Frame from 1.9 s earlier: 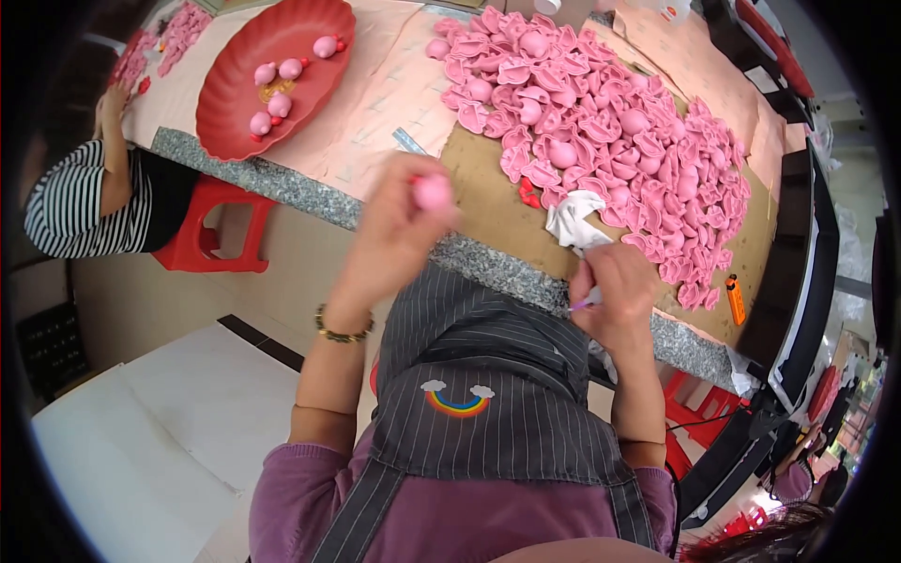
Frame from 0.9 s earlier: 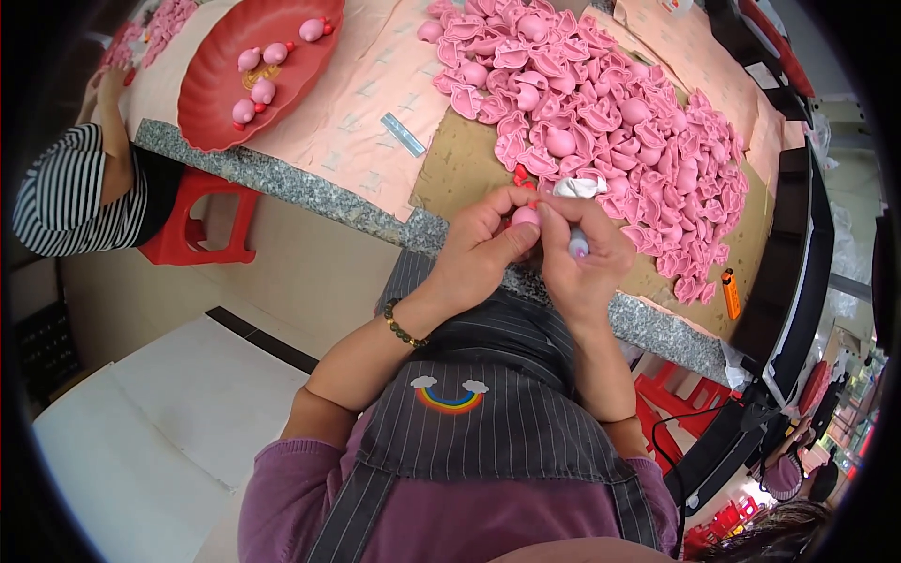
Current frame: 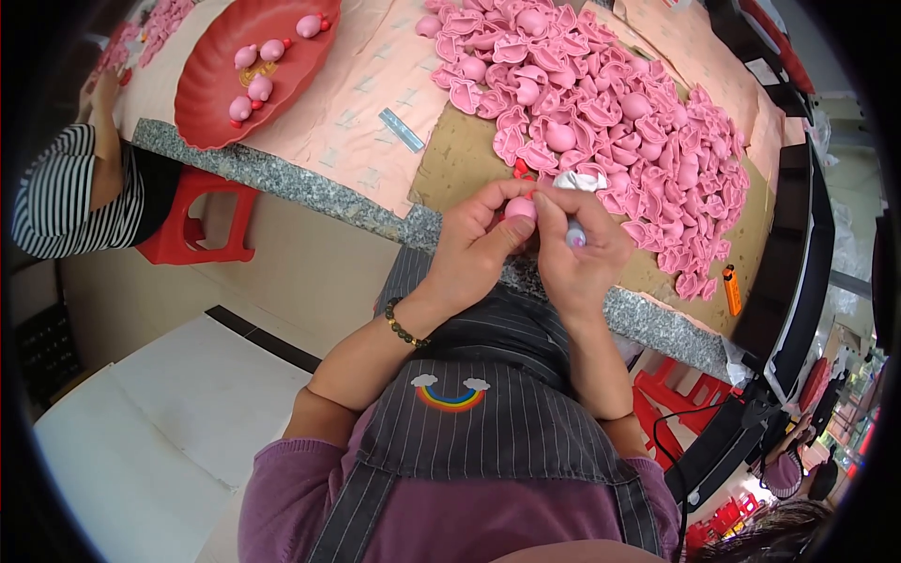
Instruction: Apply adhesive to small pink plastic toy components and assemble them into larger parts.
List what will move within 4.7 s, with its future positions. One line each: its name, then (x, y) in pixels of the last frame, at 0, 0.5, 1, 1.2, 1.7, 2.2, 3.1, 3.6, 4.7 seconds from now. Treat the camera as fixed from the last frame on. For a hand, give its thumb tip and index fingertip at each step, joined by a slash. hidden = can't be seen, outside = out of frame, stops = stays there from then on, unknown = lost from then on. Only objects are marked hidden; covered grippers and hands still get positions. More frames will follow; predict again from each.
pink round plastic toy part: (520, 211) (520, 207) (520, 206) (520, 207) (515, 206) (517, 204) (516, 203) (519, 203) (540, 226)
small glue bottle with purple nozzle: (576, 236) (614, 226) (577, 228) (580, 244) (576, 228) (572, 221) (570, 223) (603, 221) (632, 257)
small red and gray sanding pad: hidden (559, 192) hidden hidden hidden hidden hidden (550, 182) (578, 214)
left hand: (529, 213)/(539, 193) (528, 219)/(533, 187) (528, 220)/(528, 193) (530, 217)/(530, 194) (525, 208)/(527, 187) (526, 208)/(529, 187) (525, 205)/(531, 190) (525, 205)/(534, 190) (542, 162)/(559, 204)
right hand: (543, 197)/(543, 190) (581, 181)/(577, 174) (547, 190)/(548, 189) (548, 199)/(545, 201) (538, 191)/(538, 191) (540, 184)/(537, 182) (542, 187)/(539, 185) (568, 176)/(568, 169) (587, 219)/(591, 210)

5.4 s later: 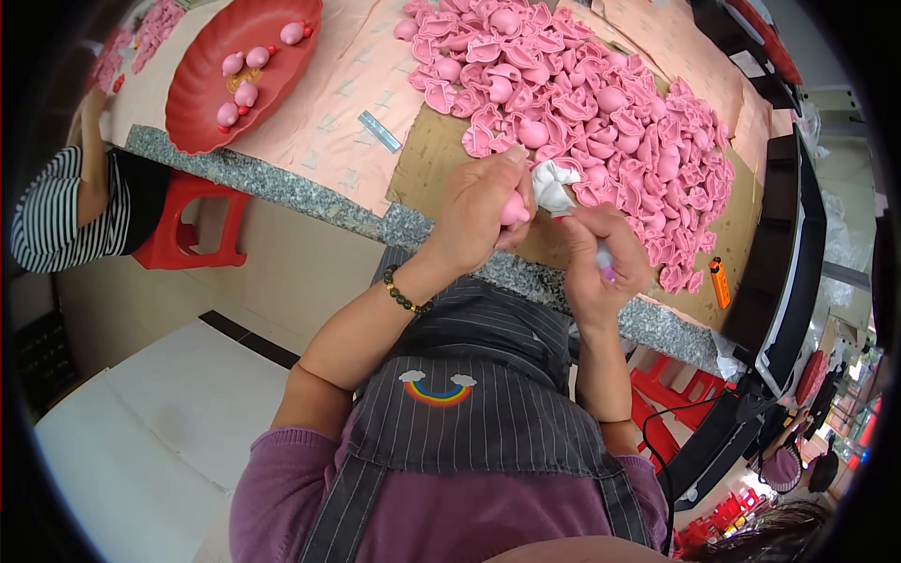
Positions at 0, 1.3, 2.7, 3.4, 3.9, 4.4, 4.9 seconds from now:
small glue bottle with purple nozzle: (604, 262) (559, 260) (558, 256) (588, 253) (570, 249) (577, 252) (577, 242)
small red and gray sanding pad: (560, 215) hidden hidden (535, 215) (530, 213) (526, 211) (521, 208)
right hand: (569, 217)/(573, 220) (526, 211)/(527, 209) (534, 198)/(536, 200) (545, 218)/(550, 211) (522, 217)/(526, 221) (529, 225)/(535, 231) (534, 207)/(532, 213)

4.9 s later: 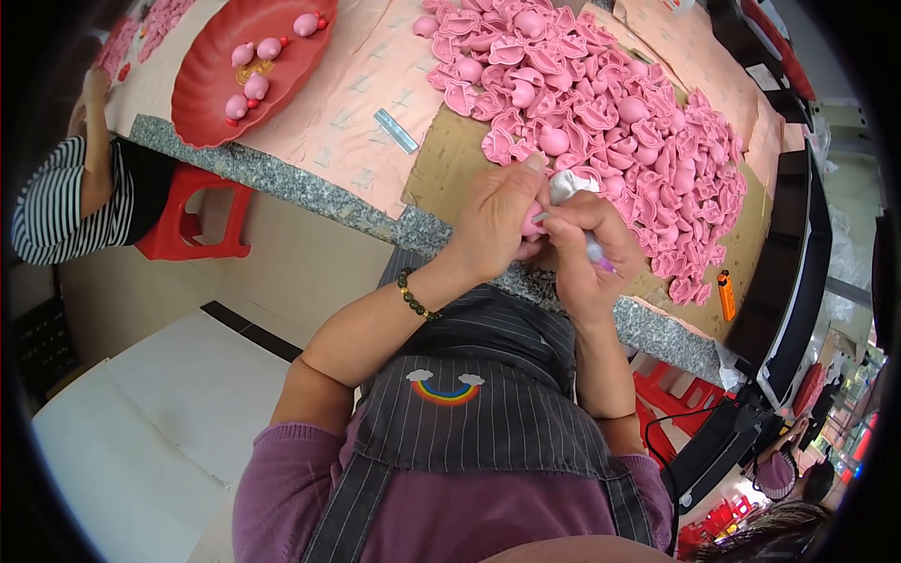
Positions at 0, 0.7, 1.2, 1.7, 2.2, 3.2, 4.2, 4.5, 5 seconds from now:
pink round plastic toy part: (532, 220) (538, 226) (538, 225) (515, 200) (496, 194) (316, 230) (479, 190) stops
small glue bottle with purple nozzle: (595, 253) (591, 273) (591, 258) (592, 251) (595, 252) (440, 127) (579, 217) (583, 223) (578, 230)
small red and gray sanding pad: (541, 217) hidden hidden (570, 204) (569, 207) hidden hidden hidden hidden
flat metal utility blade: (396, 131) (396, 131) (396, 131) (396, 131) (396, 131) (398, 131) (519, 188) stops
left hand: (526, 155)/(538, 217) (536, 165)/(545, 223) (538, 166)/(544, 219) (508, 141)/(527, 192) (488, 173)/(504, 187) (284, 212)/(331, 211) (495, 201)/(503, 176) (493, 205)/(500, 180) (500, 207)/(506, 186)
right hand: (554, 216)/(552, 222) (548, 232)/(553, 237) (554, 217)/(557, 227) (574, 213)/(575, 215) (576, 215)/(580, 205) (422, 139)/(433, 124) (534, 193)/(534, 188) (535, 196)/(537, 188) (533, 200)/(530, 193)

